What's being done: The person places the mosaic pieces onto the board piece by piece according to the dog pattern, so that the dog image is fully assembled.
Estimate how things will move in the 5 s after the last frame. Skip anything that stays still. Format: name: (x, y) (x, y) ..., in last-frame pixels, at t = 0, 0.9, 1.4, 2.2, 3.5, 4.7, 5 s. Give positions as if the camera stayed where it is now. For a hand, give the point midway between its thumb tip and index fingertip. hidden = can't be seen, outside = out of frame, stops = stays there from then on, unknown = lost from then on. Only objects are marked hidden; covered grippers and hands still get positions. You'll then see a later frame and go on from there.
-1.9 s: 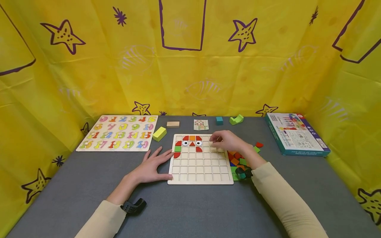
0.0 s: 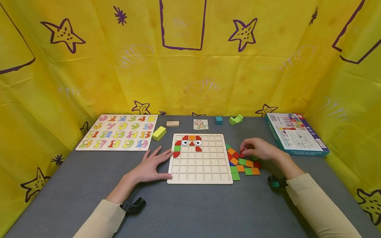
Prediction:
red quarter-circle tile: (242, 154) (212, 152) (200, 154) stops
right hand: (241, 153) (209, 152) (198, 154) (198, 156) (219, 149) (235, 156) (236, 156)

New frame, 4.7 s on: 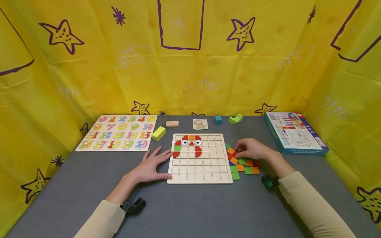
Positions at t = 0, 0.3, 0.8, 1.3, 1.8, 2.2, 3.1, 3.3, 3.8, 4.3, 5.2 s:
red quarter-circle tile: (235, 154) (236, 153) (236, 153) (224, 148) (206, 146) (193, 146) (184, 149) stops
right hand: (234, 155) (235, 155) (235, 152) (222, 148) (205, 145) (192, 146) (181, 148) (181, 149) (183, 147) (199, 146) (225, 153)

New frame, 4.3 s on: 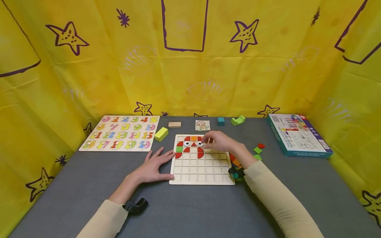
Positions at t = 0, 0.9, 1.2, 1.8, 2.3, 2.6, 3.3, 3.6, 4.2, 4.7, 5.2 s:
red quarter-circle tile: (232, 158) (232, 158) (232, 158) (232, 156) (232, 156) (232, 156) (220, 150) (211, 149) (194, 149) (187, 155) (186, 155)
right hand: (201, 147) (227, 155) (230, 157) (229, 159) (230, 158) (230, 157) (216, 151) (206, 150) (189, 151) (183, 155) (183, 158)

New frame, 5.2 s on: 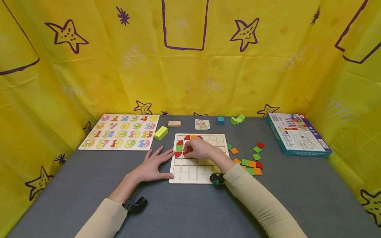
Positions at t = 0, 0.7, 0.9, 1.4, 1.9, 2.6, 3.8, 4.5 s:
orange square tile: (234, 151) (234, 151) (234, 151) (234, 151) (234, 151) (235, 150) (215, 149) (194, 150)
right hand: (183, 157) (184, 155) (190, 153) (210, 148) (229, 150) (233, 153) (212, 149) (191, 149)

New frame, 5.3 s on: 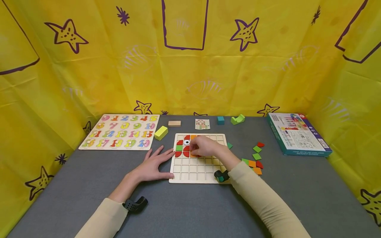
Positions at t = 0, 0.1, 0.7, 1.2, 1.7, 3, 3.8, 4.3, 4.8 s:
green square tile: (245, 161) (245, 161) (245, 161) (245, 161) (245, 161) (244, 160) (211, 155) (195, 159) (193, 161)
right hand: (189, 155) (189, 155) (197, 149) (214, 148) (230, 153) (241, 158) (207, 153) (191, 157) (188, 162)

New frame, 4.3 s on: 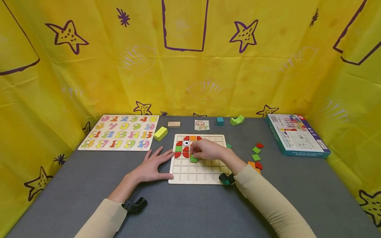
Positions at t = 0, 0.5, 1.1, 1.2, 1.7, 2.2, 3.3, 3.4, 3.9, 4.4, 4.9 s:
green square tile: (257, 150) (257, 150) (257, 150) (257, 150) hidden hidden (257, 150) (257, 150) (243, 151) (217, 157) (195, 165)
right hand: (190, 157) (188, 162) (202, 154) (207, 152) (236, 150) (251, 150) (254, 152) (254, 151) (241, 150) (213, 157) (191, 165)

